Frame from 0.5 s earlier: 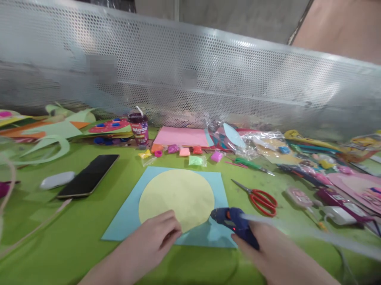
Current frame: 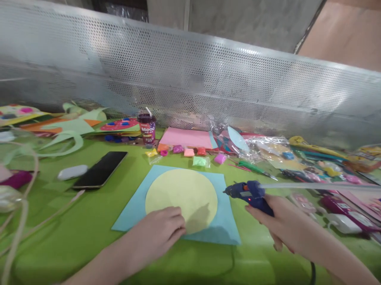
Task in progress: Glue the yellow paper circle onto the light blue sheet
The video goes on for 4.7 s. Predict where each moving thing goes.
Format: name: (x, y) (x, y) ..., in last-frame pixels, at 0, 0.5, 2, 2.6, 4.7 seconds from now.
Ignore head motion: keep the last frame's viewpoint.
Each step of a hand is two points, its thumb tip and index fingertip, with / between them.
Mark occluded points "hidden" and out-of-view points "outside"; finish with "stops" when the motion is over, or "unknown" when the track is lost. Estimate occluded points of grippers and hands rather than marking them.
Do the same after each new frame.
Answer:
blue hot glue gun: (249, 192) (273, 210) (246, 211) (235, 231) (209, 237)
yellow paper circle: (182, 200) (183, 201) (175, 192) stops
left hand: (182, 227)/(180, 237) (182, 228)/(183, 238) (193, 215)/(190, 216) (189, 210)/(188, 215) (192, 206)/(189, 209)
right hand: (249, 206)/(253, 215) (266, 220)/(274, 235) (234, 217)/(238, 231) (230, 238)/(236, 252) (207, 246)/(209, 261)

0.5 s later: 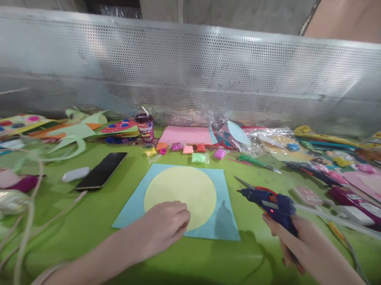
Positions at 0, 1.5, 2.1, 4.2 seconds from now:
blue hot glue gun: (273, 203) (244, 205) (232, 226) (206, 232)
yellow paper circle: (180, 197) (172, 189) stops
left hand: (180, 224)/(181, 233) (191, 211)/(188, 212) (186, 206)/(186, 211) (190, 202)/(187, 205)
right hand: (265, 214)/(274, 229) (231, 212)/(235, 226) (226, 233)/(233, 246) (204, 241)/(206, 255)

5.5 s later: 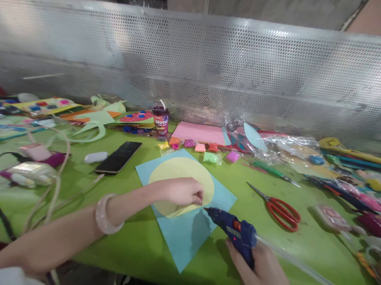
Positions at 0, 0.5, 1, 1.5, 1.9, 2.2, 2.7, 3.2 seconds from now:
blue hot glue gun: hidden (234, 220) (235, 180) (272, 207) (268, 212) (266, 214) (265, 217) (271, 224)
yellow paper circle: (181, 185) (179, 187) (179, 187) (180, 186) (182, 187) (182, 187) (182, 188) (180, 195)
light blue paper sheet: (183, 200) (183, 200) (183, 200) (183, 200) (183, 200) (183, 200) (182, 200) (176, 209)
left hand: (199, 202)/(198, 206) (201, 203)/(199, 206) (197, 204)/(200, 211) (196, 210)/(198, 216) (199, 208)/(203, 213) (187, 206)/(193, 211) (194, 209)/(196, 209) (183, 221)/(190, 221)

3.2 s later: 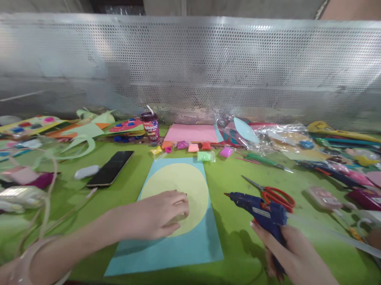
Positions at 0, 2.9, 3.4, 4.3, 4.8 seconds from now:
blue hot glue gun: (264, 212) hidden (229, 223) (210, 183) (230, 163)
yellow paper circle: (174, 198) (170, 197) stops
left hand: (179, 223)/(186, 222) (181, 219)/(181, 225) (180, 219)/(179, 225) (179, 221)/(181, 228) (183, 227)/(181, 233)

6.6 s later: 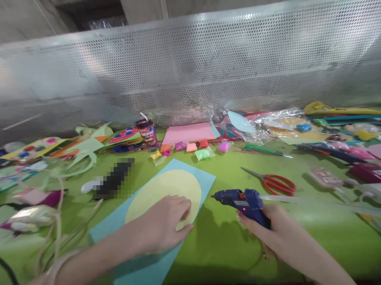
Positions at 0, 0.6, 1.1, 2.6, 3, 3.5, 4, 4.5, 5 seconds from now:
blue hot glue gun: (244, 202) (213, 224) hidden (201, 190) (203, 197) (211, 194) (205, 206) (199, 219) (201, 216)
left hand: (188, 223)/(182, 222) (183, 216)/(180, 222) (182, 214)/(178, 222) (177, 216)/(180, 221) (177, 215)/(179, 221) (178, 214)/(179, 222) stops
right hand: (238, 214)/(242, 223) (215, 240)/(217, 245) unknown

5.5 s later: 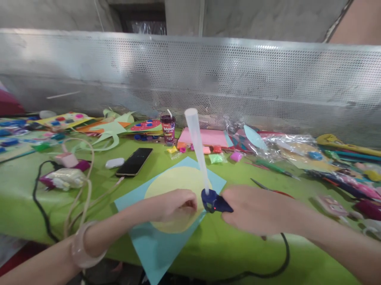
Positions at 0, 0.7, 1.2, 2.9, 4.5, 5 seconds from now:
blue hot glue gun: (213, 201) (270, 203) (267, 205) (216, 251) hidden (221, 228)
yellow paper circle: (178, 198) (179, 198) (180, 199) (186, 196) (184, 196) (182, 196)
left hand: (192, 204)/(195, 211) (197, 217)/(199, 220) (195, 216)/(196, 219) (190, 222)/(189, 226) (190, 221)/(189, 224) (186, 223)/(188, 230)
right hand: (235, 211)/(245, 216) (263, 213)/(265, 225) (260, 213)/(262, 224) (219, 266)/(216, 268) unknown

